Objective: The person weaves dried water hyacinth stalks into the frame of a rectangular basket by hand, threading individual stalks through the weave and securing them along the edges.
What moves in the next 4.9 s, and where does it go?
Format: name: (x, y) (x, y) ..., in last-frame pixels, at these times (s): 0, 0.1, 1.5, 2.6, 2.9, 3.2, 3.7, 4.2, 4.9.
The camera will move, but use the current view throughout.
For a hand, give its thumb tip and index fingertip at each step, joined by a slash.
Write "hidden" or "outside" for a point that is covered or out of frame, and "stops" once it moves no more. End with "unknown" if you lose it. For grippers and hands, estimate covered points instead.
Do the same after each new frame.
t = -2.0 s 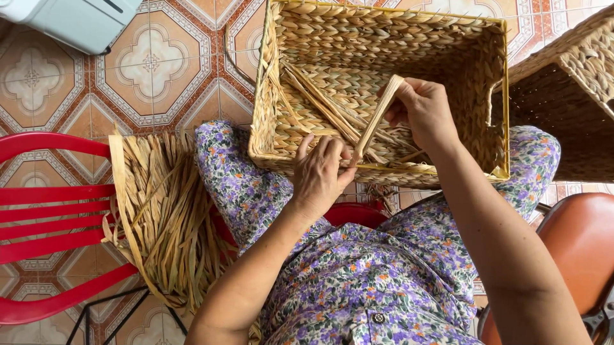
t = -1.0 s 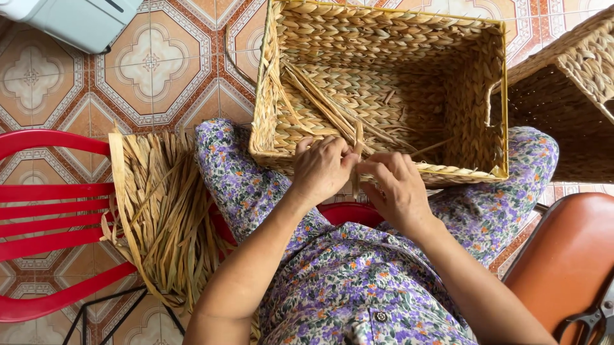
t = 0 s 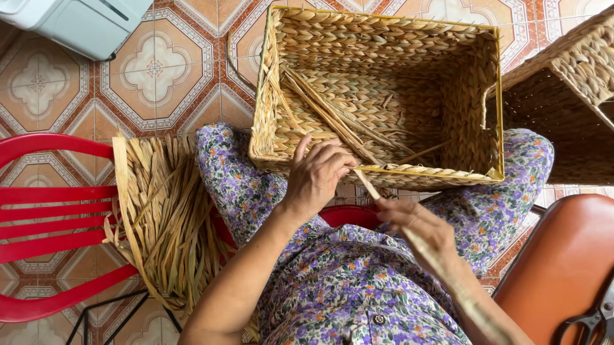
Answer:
dried water hyacinth stalk: (408, 235) (407, 249) (384, 106) (362, 152) (390, 246) (460, 208) (412, 255) (385, 84) (379, 112)
left hand: (347, 167)/(352, 163) (347, 165)/(352, 163) (364, 171)/(351, 160) (353, 159)/(346, 161) (355, 156)/(347, 160) (352, 157)/(348, 154) (367, 166)/(360, 164) (366, 172)/(357, 164) (361, 173)/(351, 155)
right hand: (403, 217)/(387, 215) (378, 226)/(370, 212) (391, 100)/(380, 112) (373, 196)/(377, 194) (409, 224)/(397, 204) (398, 193)/(391, 196) (375, 201)/(367, 191) (391, 78)/(382, 66) (386, 100)/(374, 112)

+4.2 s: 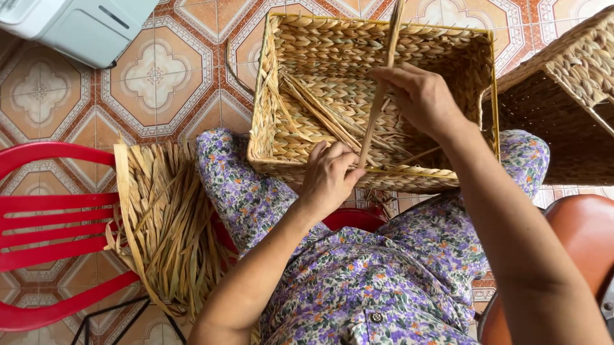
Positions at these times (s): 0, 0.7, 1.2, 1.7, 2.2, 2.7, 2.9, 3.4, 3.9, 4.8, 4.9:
dried water hyacinth stalk: (383, 88) (378, 116) (381, 113) (377, 116) (374, 120) (373, 124) (372, 123) (374, 126) (372, 144) (442, 217) (425, 232)
left hand: (365, 175)/(356, 167) (361, 175)/(351, 158) (360, 174)/(349, 160) (358, 176)/(350, 161) (356, 176)/(350, 160) (357, 177)/(351, 162) (360, 171)/(351, 165) (363, 165)/(356, 166) (358, 164)/(351, 168) (357, 175)/(363, 169) (354, 169)/(363, 166)
right hand: (389, 82)/(380, 71) (384, 103)/(372, 116) (388, 100)/(377, 113) (385, 105)/(375, 117) (381, 109)/(370, 118) (374, 126)/(367, 134) (371, 129)/(364, 139) (370, 135)/(363, 143) (360, 181)/(365, 172) (406, 205)/(394, 202) (398, 216)/(388, 213)

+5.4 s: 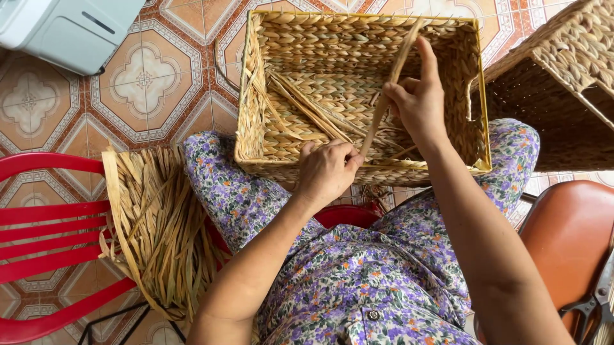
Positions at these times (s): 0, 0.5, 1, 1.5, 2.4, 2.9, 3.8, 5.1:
dried water hyacinth stalk: (390, 88) (393, 114) (382, 124) (376, 140) (374, 220) (393, 240) (383, 126) (373, 143)
left hand: (361, 160)/(354, 162) (369, 175)/(359, 161) (364, 173)/(354, 157) (362, 169)/(353, 163) (366, 163)/(356, 158) (361, 179)/(360, 171) (370, 174)/(359, 161) (370, 165)/(361, 167)
right hand: (392, 84)/(409, 47) (399, 99)/(388, 104) (386, 108)/(374, 121) (374, 131)/(369, 142) (387, 196)/(368, 182) (374, 219)/(369, 208) (391, 111)/(383, 117) (369, 191)/(366, 182)

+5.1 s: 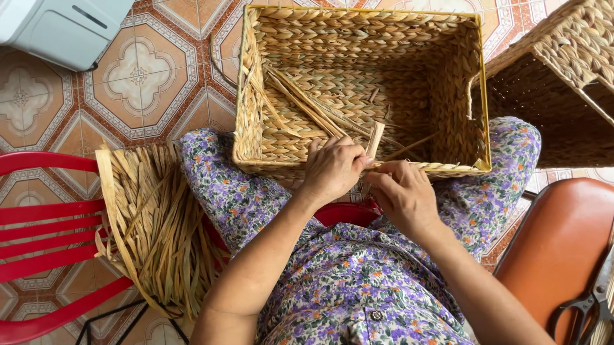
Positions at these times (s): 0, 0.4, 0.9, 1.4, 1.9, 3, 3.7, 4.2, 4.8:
dried water hyacinth stalk: (375, 139) (403, 193) (404, 195) (391, 96) (394, 128) (385, 137) (379, 146) (390, 213) (392, 224)
left hand: (371, 162)/(362, 163) (374, 161)/(360, 158) (371, 164)/(369, 162) (371, 158)/(362, 164) (379, 174)/(368, 157) (368, 169)/(364, 153) (370, 160)/(360, 160) (375, 158)/(365, 161) (387, 165)/(374, 163)
right hand: (370, 188)/(367, 179) (450, 213)/(441, 211) (423, 201)/(421, 223) (391, 138)/(375, 124) (400, 112)/(390, 115) (384, 136)/(378, 139) (386, 181)/(386, 176) (405, 196)/(394, 182) (380, 209)/(374, 200)

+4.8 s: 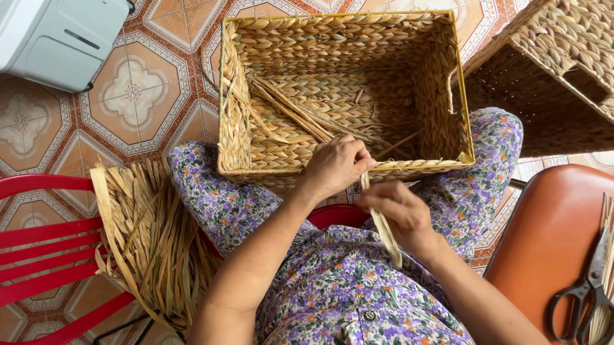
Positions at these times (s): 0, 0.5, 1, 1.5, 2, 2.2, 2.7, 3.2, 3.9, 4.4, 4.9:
dried water hyacinth stalk: (380, 222) (372, 113) (373, 137) (372, 139) (371, 141) (370, 141) (370, 141) (368, 142) (373, 142) (372, 147) (367, 197)
left hand: (374, 164)/(362, 163) (366, 172)/(353, 156) (367, 175)/(355, 148) (365, 175)/(354, 149) (366, 170)/(355, 155) (362, 168)/(353, 150) (366, 169)/(353, 146) (363, 168)/(355, 149) (368, 161)/(355, 158) (369, 159)/(359, 162) (370, 159)/(360, 152)
right hand: (368, 208)/(361, 199) (378, 117)/(363, 103) (379, 123)/(373, 123) (375, 127)/(369, 130) (375, 131)/(369, 125) (375, 129)/(369, 128) (377, 136)/(371, 127) (371, 145)/(375, 138) (374, 154)/(386, 146) (376, 181)/(369, 177) (379, 227)/(378, 232)

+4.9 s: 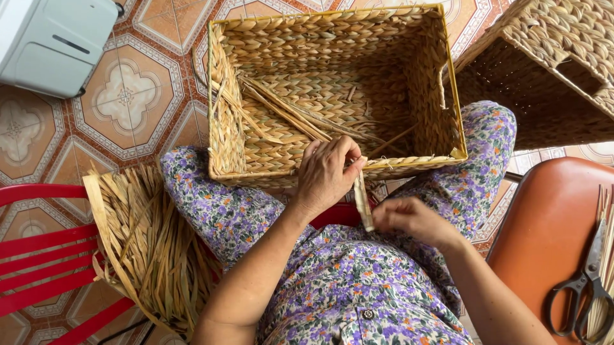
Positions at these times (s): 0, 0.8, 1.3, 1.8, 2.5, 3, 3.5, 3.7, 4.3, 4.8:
dried water hyacinth stalk: (362, 199) (371, 181) (372, 140) (380, 146) (377, 156) (388, 188) (386, 181) (378, 183) (375, 144) (380, 151)
left hand: (363, 160)/(353, 154) (365, 167)/(362, 163) (370, 166)/(361, 158) (371, 171)/(360, 159) (368, 164)/(361, 162) (368, 158)/(357, 161) (374, 164)/(365, 164) (379, 164)/(367, 165) (375, 163)/(365, 163) (376, 174)/(364, 158)
right hand: (375, 228)/(374, 233) (375, 183)/(365, 196) (379, 132)/(367, 120) (383, 136)/(380, 134) (398, 160)/(398, 142) (408, 210)/(406, 225) (399, 192)/(394, 205) (386, 192)/(376, 206) (384, 139)/(374, 127) (388, 145)/(383, 139)

